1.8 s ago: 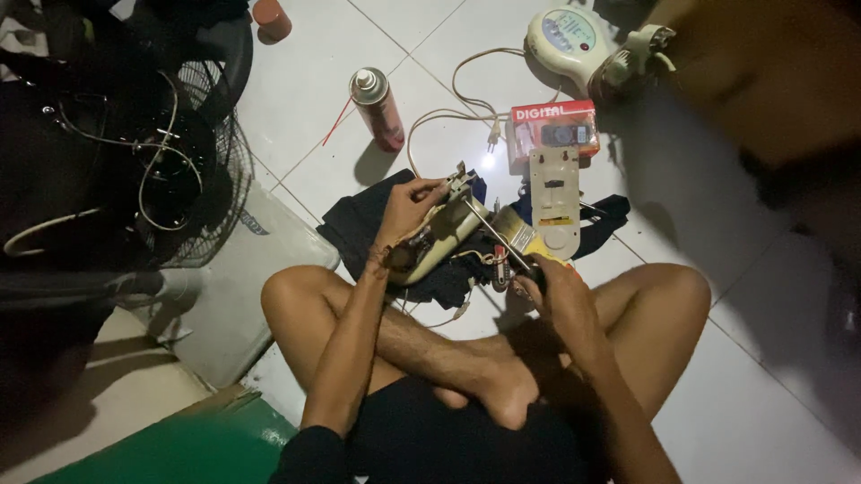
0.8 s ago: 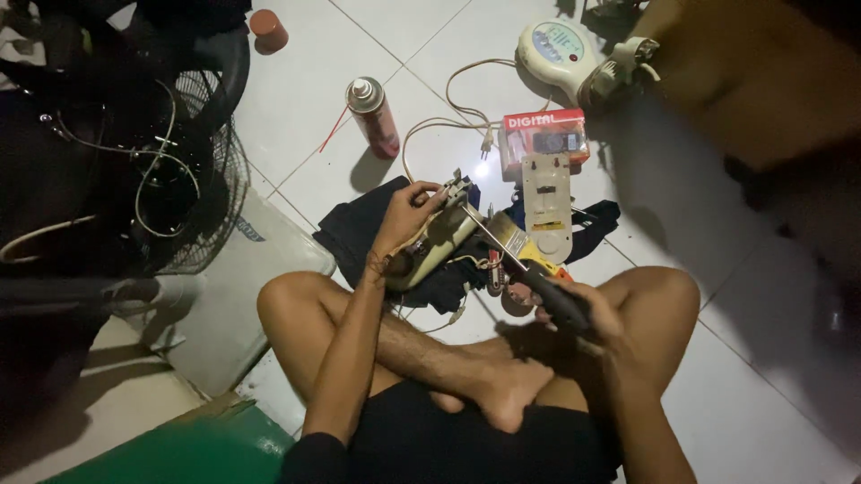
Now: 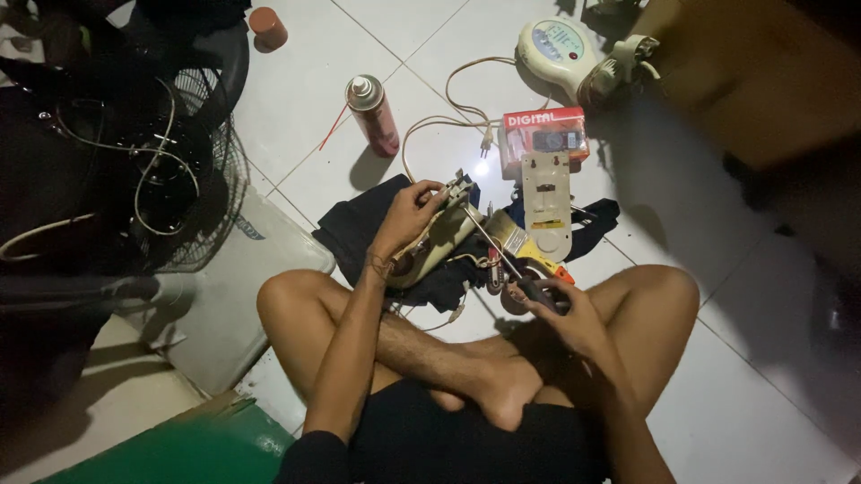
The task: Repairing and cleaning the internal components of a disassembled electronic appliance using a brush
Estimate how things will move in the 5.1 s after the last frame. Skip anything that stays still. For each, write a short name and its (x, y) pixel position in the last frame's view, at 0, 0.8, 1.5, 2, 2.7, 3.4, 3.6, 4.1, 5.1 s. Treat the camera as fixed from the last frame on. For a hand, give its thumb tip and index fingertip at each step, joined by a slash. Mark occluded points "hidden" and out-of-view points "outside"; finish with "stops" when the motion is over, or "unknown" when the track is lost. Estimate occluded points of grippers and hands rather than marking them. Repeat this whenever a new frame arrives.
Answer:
left hand: (446, 197)/(446, 194) (446, 198)/(444, 195) (460, 177)/(455, 184) (461, 178)/(460, 184) (452, 223)/(441, 186) (457, 218)/(442, 191) stops
right hand: (529, 306)/(536, 285) (535, 300)/(548, 280) (536, 289)/(540, 274) (533, 286)/(548, 271) (542, 289)/(544, 266) (535, 284)/(544, 265) (527, 287)/(541, 276) (531, 291)/(540, 255) (528, 288)/(537, 269)

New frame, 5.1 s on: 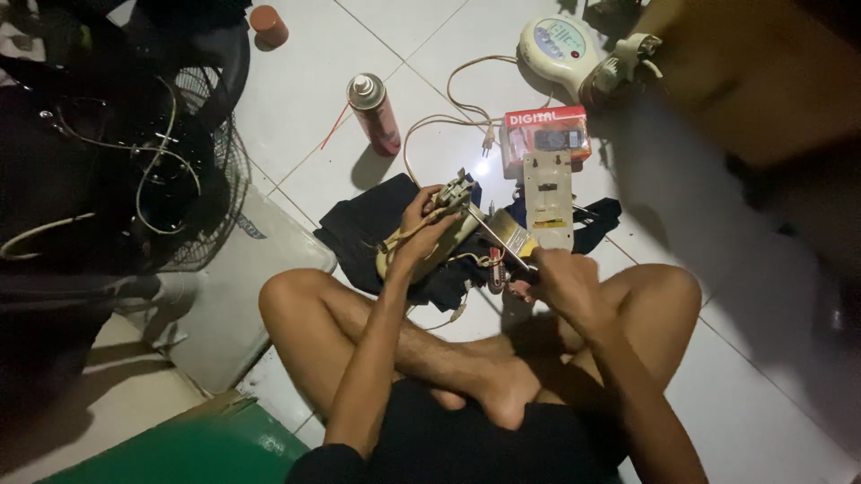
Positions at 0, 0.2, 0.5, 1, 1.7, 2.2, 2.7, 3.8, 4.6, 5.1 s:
left hand: (463, 216)/(452, 189) (463, 216)/(449, 188) (459, 221)/(428, 183) (458, 212)/(435, 192) (460, 204)/(438, 197) (461, 206)/(438, 199) (462, 207)/(440, 199) (456, 215)/(433, 199) (459, 232)/(430, 203) (448, 228)/(433, 210)
right hand: (526, 286)/(535, 267) (532, 281)/(540, 265) (522, 279)/(527, 260) (536, 267)/(540, 251) (538, 279)/(542, 260) (534, 282)/(527, 249) (533, 275)/(537, 262) (544, 245)/(554, 232) (502, 241)/(506, 224) outside/(638, 434)

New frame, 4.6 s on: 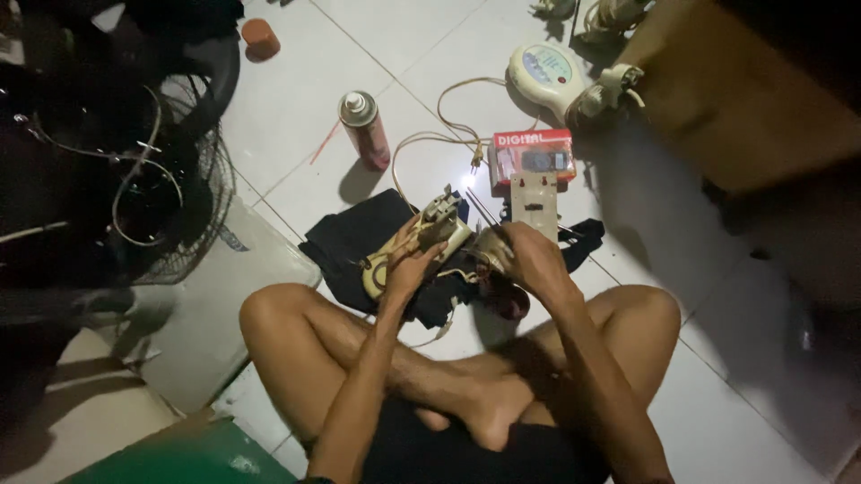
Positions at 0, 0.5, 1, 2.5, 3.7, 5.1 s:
left hand: (451, 243)/(423, 214) (441, 239)/(426, 221) (444, 238)/(429, 225) (440, 257)/(434, 246) (436, 251)/(433, 246) (438, 247)/(433, 237)
right hand: (494, 251)/(498, 236) outside/(632, 444) (618, 415)/(589, 356) (449, 222)/(453, 219) (455, 222)/(461, 223) (453, 228)/(460, 219)

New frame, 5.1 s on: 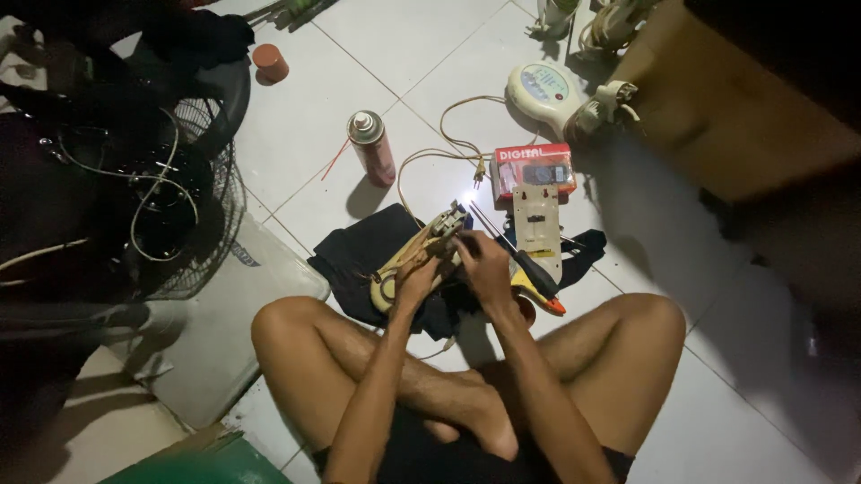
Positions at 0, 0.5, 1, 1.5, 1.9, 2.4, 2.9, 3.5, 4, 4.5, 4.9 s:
left hand: (439, 263)/(433, 253) (437, 264)/(432, 241) (439, 277)/(435, 263) (440, 281)/(433, 267) (439, 273)/(434, 264) (436, 266)/(433, 264) (436, 265)/(433, 248) (443, 272)/(437, 260) (440, 279)/(437, 263) stops
right hand: (453, 244)/(460, 235) (453, 243)/(457, 236) (452, 239)/(454, 240) (457, 235)/(453, 251) (454, 232)/(453, 250) (454, 232)/(451, 252) (455, 234)/(450, 248) (453, 241)/(454, 243) (457, 243)/(458, 242) (446, 239)/(449, 241) (453, 234)/(450, 245)

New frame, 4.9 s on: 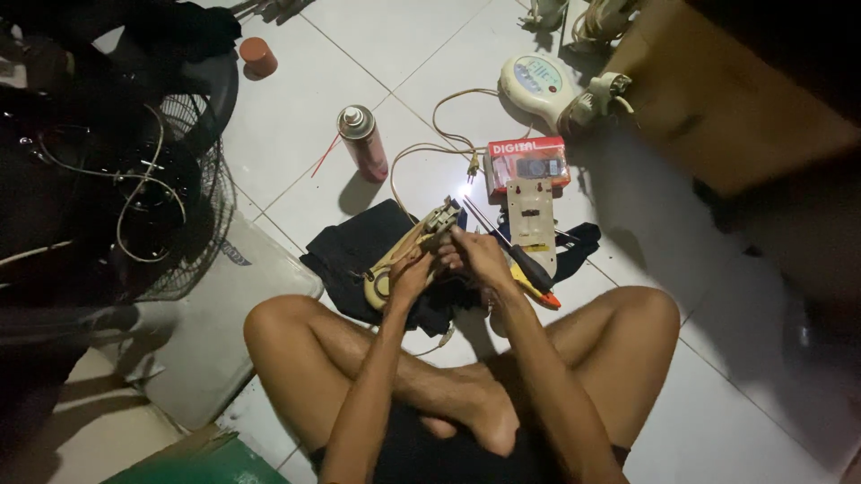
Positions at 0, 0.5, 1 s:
left hand: (431, 274)/(429, 260) (434, 260)/(429, 243) (433, 267)/(428, 249)

